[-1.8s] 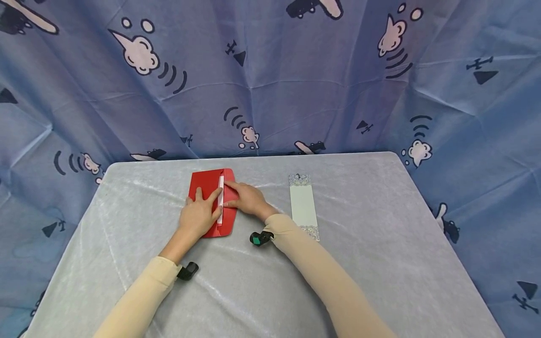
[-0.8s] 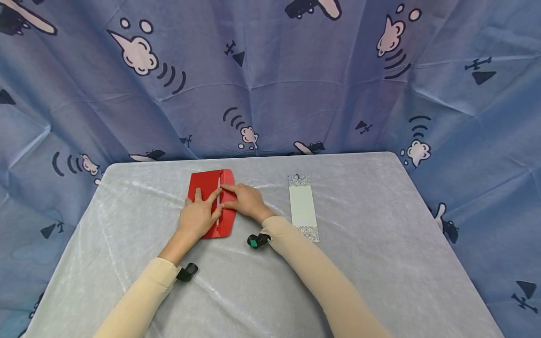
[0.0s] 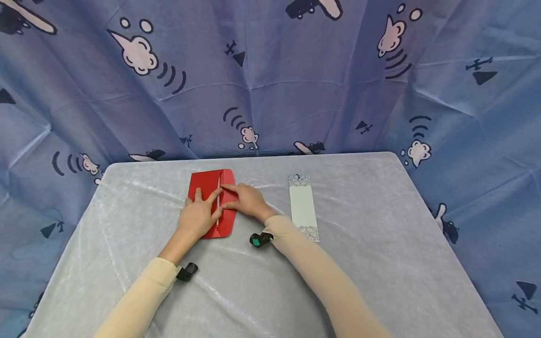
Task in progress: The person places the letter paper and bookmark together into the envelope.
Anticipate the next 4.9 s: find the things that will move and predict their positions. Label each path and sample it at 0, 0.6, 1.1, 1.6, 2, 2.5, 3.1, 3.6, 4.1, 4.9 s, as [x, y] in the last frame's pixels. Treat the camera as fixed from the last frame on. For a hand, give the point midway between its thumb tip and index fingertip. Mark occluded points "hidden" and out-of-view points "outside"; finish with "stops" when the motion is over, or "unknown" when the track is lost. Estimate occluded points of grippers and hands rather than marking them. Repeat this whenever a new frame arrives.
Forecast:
right hand: [232, 195] [234, 193] [239, 192] [257, 191] [282, 188] [310, 185] [312, 193] stops

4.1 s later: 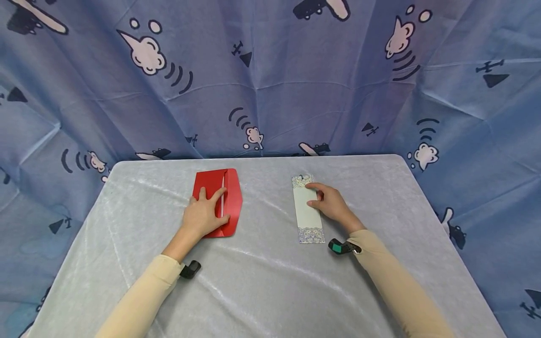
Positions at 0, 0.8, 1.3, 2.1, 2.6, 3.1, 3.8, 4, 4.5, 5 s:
pale bookmark with green tassel: [308, 208] [306, 209] [305, 209] [304, 208] [301, 208] [294, 210] [282, 210] [277, 211] [266, 211] [257, 212]
right hand: [315, 193] [316, 195] [317, 195] [317, 193] [315, 192] [307, 193] [295, 193] [290, 192] [280, 193] [272, 194]

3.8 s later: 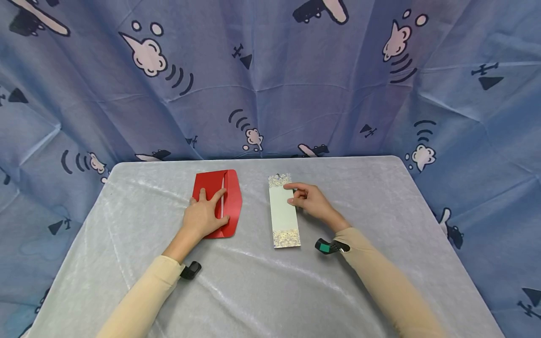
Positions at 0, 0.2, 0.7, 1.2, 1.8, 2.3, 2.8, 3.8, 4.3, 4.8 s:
pale bookmark with green tassel: [283, 209] [279, 210] [269, 211] [260, 212] [252, 208] [247, 207] [245, 208] [239, 207] stops
right hand: [295, 193] [290, 193] [280, 194] [271, 195] [262, 191] [257, 189] [255, 190] [252, 191] stops

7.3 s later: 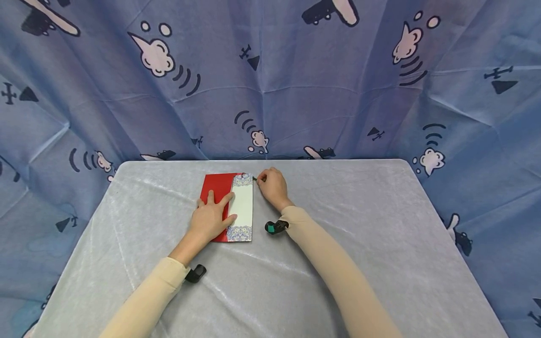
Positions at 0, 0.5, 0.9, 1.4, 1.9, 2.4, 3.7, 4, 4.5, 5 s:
right hand: [268, 180] [262, 175] [257, 184] [255, 190] [255, 191] [255, 195] [261, 188] [260, 189] [260, 194] [260, 197]

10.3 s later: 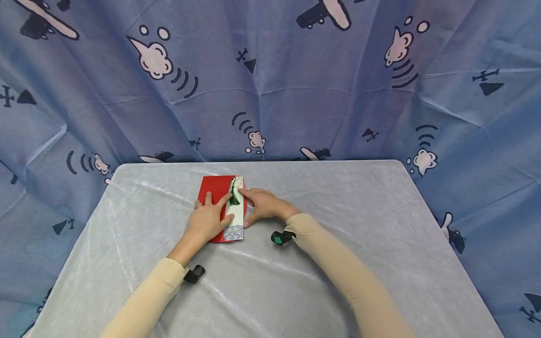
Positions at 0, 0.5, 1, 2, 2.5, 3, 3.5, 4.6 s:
right hand: [250, 207] [248, 205] [249, 201] [248, 201] [248, 201] [246, 201] [244, 201] [240, 200]

